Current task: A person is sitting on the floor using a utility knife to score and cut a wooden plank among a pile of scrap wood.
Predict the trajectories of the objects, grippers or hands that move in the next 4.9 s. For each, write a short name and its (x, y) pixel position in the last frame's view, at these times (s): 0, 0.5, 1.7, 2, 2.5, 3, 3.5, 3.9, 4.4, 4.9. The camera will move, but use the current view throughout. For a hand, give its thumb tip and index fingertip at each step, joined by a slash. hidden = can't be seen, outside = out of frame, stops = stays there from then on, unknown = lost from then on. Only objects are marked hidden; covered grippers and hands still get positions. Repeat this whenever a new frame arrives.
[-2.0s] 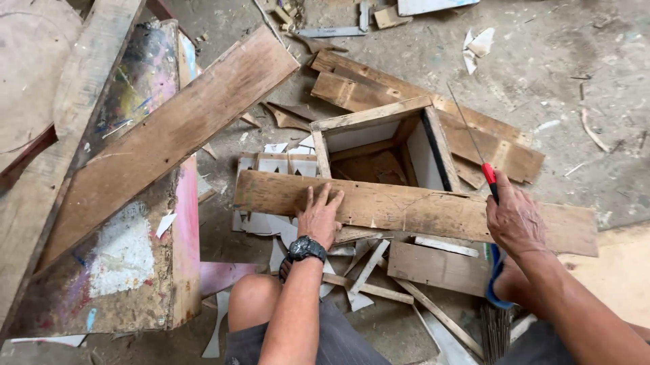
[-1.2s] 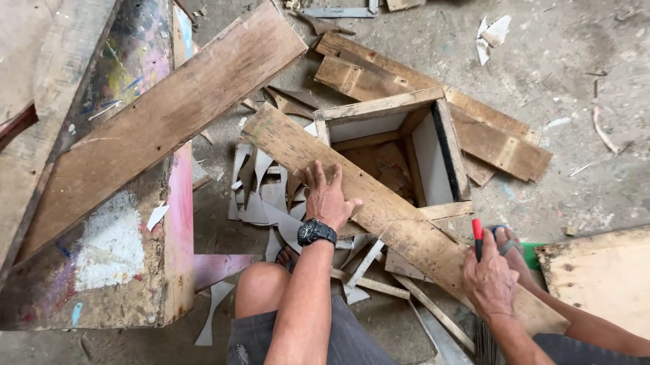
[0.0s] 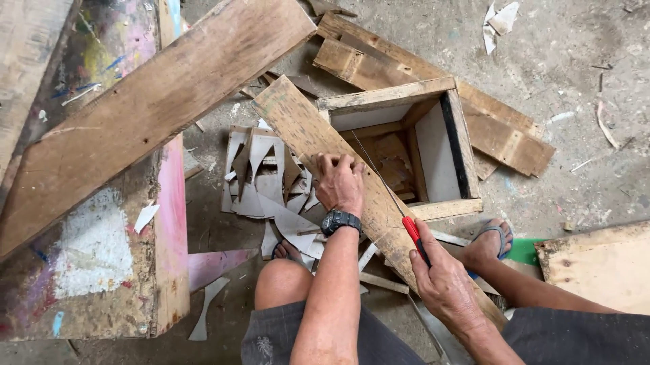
red-handled hand saw: (405, 217) (401, 222) (397, 219) (393, 217) (412, 212) (392, 209) (381, 198) (385, 198) (393, 207) (388, 199)
right hand: (416, 255)/(420, 219) (412, 260)/(415, 227) (408, 256)/(409, 225) (406, 254)/(404, 221) (419, 248)/(422, 212) (403, 243)/(403, 212) (393, 230)/(392, 197) (395, 232)/(392, 199) (406, 243)/(402, 210) (401, 234)/(397, 202)

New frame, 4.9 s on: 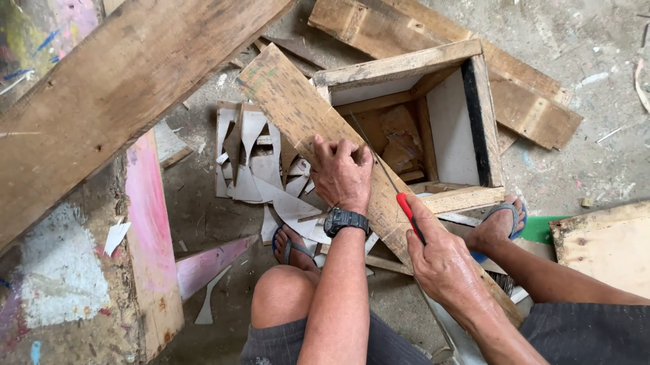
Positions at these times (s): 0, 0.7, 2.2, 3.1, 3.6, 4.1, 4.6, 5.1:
red-handled hand saw: (399, 195) (411, 211) (402, 189) (394, 186) (420, 209) (416, 213) (414, 211) (395, 183)
right hand: (414, 237)/(409, 197) (426, 258)/(416, 217) (418, 230)/(410, 188) (409, 221)/(400, 181) (440, 253)/(435, 212) (436, 258)/(428, 215) (433, 260)/(426, 218) (413, 226)/(407, 187)

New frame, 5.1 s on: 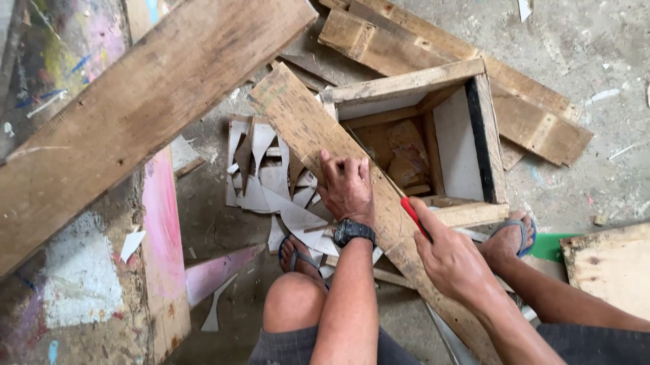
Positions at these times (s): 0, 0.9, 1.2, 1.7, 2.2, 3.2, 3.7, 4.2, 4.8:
red-handled hand saw: (403, 200) (438, 252) (400, 203) (432, 243) (423, 227) (405, 208) (436, 245) (440, 246) (415, 218)
right hand: (422, 242)/(416, 203) (459, 298)/(454, 254) (419, 238)/(413, 200) (452, 283)/(445, 238) (443, 275)/(436, 233) (423, 242)/(419, 204) (455, 286)/(449, 243) (460, 292)/(452, 245) (433, 256)/(426, 214)

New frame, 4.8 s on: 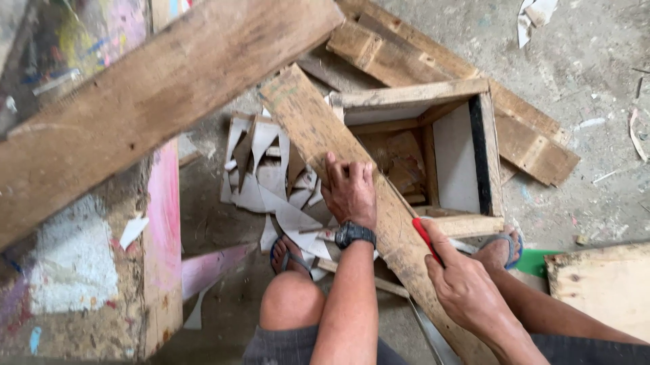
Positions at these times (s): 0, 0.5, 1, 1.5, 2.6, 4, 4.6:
red-handled hand saw: (415, 220) (403, 201) (443, 257) (416, 225) (406, 205) stops
right hand: (431, 259)/(426, 217) (422, 240)/(419, 202) (460, 300)/(458, 257) (432, 263)/(428, 221) (424, 245)/(420, 207) (419, 237)/(414, 199) (426, 244)/(421, 204)

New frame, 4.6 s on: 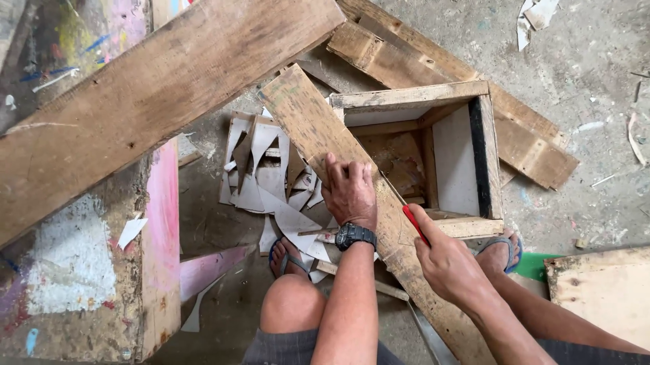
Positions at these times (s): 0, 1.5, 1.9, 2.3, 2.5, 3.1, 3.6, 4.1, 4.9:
red-handled hand saw: (404, 207) (404, 202) (413, 216) (412, 214) (404, 203) (399, 197) (420, 226) (451, 274) (447, 262)
left hand: (367, 169)/(358, 172) (368, 171)/(358, 169) (367, 170)/(365, 156) stops
right hand: (425, 248)/(420, 209) (417, 236)/(416, 199) (431, 257)/(426, 216) (432, 254)/(425, 218) (421, 247)/(415, 209) (411, 229)/(406, 199) (437, 265)/(430, 227) (474, 311)/(455, 270) (471, 303)/(456, 262)

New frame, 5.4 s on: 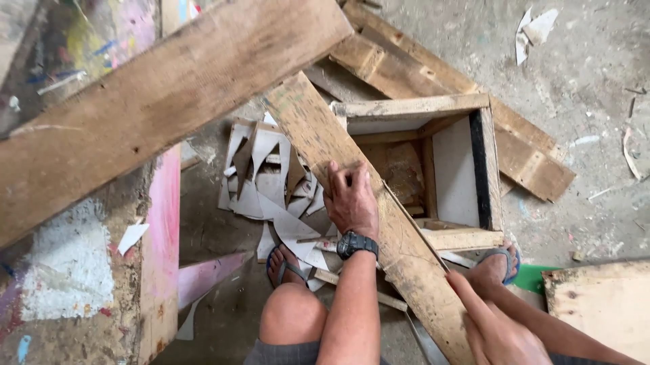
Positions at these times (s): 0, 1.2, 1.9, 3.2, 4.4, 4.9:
red-handled hand saw: (446, 270) (418, 232) (425, 235) (420, 234) (474, 298) (452, 292)
speckled wooden plank with pencil marks: (385, 221) (387, 222) (388, 217) (389, 221) (391, 233) (388, 232)
left hand: (367, 175)/(367, 163) (368, 174)/(364, 162) (367, 176)/(364, 165) (381, 191)/(368, 171) (375, 226)/(371, 170) (374, 230)/(359, 173)
right hand: (470, 313)/(458, 270) (434, 272)/(427, 232) (445, 284)/(436, 240) (437, 281)/(438, 238) (493, 359)/(485, 313) (476, 347)/(468, 299)

